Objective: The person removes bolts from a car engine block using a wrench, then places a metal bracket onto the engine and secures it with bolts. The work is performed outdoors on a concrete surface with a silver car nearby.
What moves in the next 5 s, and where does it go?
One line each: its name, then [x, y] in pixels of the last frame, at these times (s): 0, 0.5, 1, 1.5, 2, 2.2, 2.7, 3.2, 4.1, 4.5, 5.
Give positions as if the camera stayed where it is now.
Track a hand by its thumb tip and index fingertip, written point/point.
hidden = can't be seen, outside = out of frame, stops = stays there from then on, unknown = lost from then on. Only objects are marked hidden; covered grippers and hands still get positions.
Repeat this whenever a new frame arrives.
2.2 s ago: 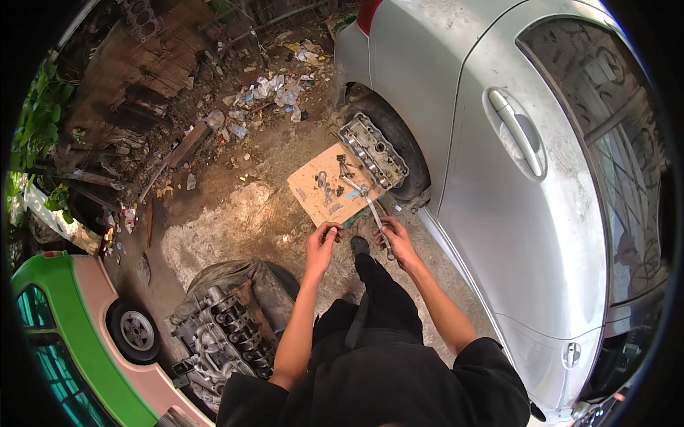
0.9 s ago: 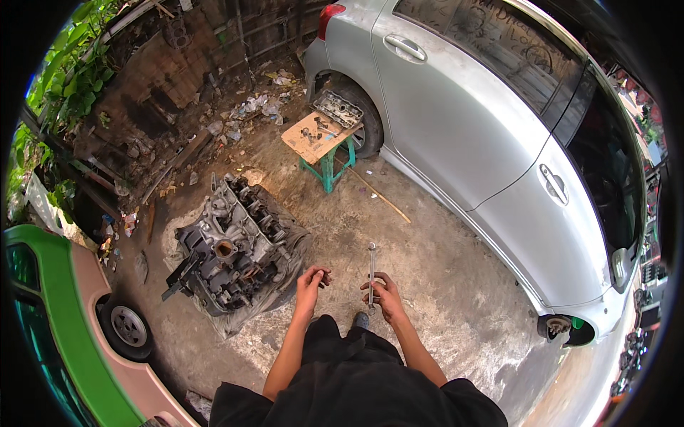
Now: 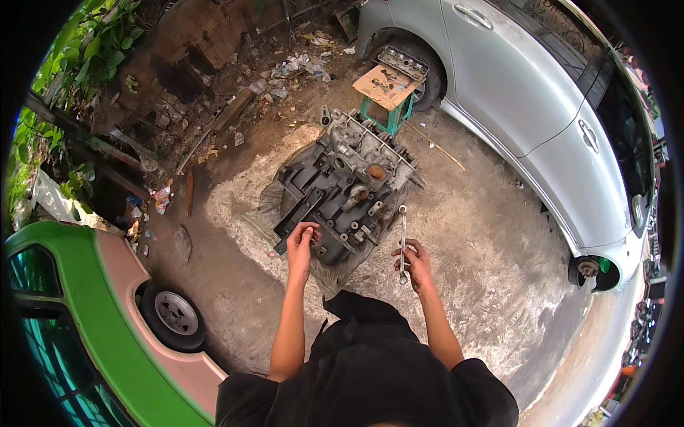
silver ring wrench: [403, 244] [338, 213] [342, 198] [341, 199] [336, 194] [337, 194] [342, 205] [340, 206] [318, 172] [342, 218] [337, 216]
dark metal bracket: [297, 217] [297, 217] [297, 217] [303, 233] [295, 226] [296, 228] [296, 229] [296, 230] [296, 230] [295, 230] [301, 233]
left hand: [310, 227]/[318, 227] [277, 229]/[281, 225] [300, 226]/[300, 221] [305, 230]/[306, 229] stops
right hand: [404, 248]/[402, 242] [346, 221]/[344, 220] [348, 198]/[343, 193] [347, 202]/[342, 193] [339, 199]/[337, 193] [343, 201]/[337, 192] [345, 211]/[342, 201] [341, 213]/[341, 204] [319, 167]/[320, 168] [345, 220]/[347, 217] [337, 218]/[341, 217]

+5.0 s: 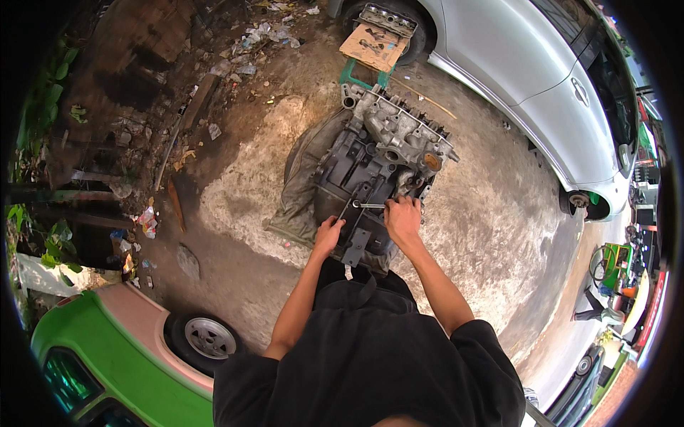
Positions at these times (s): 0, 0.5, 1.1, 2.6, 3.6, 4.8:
silver ring wrench: [385, 206] [362, 178] [352, 161] [364, 179] [388, 200] [394, 225]
dark metal bracket: [354, 235] [353, 234] [353, 233] [353, 234] [347, 235] [337, 238]
left hand: [342, 220]/[339, 219] [342, 220]/[337, 218] [340, 220]/[338, 219] [340, 219]/[341, 222] [340, 218]/[332, 206] [352, 201]/[344, 204]
right hand: [386, 209]/[389, 206] [364, 181]/[367, 181] [356, 158]/[354, 158] [363, 182]/[363, 182] [397, 200]/[395, 197] [404, 232]/[404, 231]

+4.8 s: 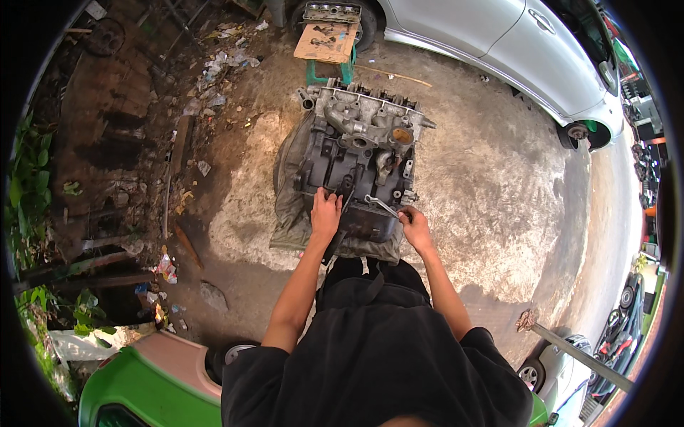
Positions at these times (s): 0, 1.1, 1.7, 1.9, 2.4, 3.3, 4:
silver ring wrench: [389, 209] [358, 206] [363, 206] [357, 208] [351, 206] [374, 208] [359, 224]
dark metal bracket: [336, 237] [343, 253] [338, 247] [339, 249] [342, 252] [373, 217] [358, 236]
left hand: [340, 197]/[334, 202] [345, 219]/[341, 221] [341, 223]/[337, 213] [341, 225]/[338, 215] [333, 223]/[330, 217] [356, 187]/[345, 192] [340, 205]/[342, 188]
right hand: [400, 214]/[400, 213] [353, 214]/[359, 217] [355, 214]/[361, 216] [352, 219]/[358, 219] [341, 214]/[349, 210] [381, 203]/[369, 206] [356, 236]/[357, 221]

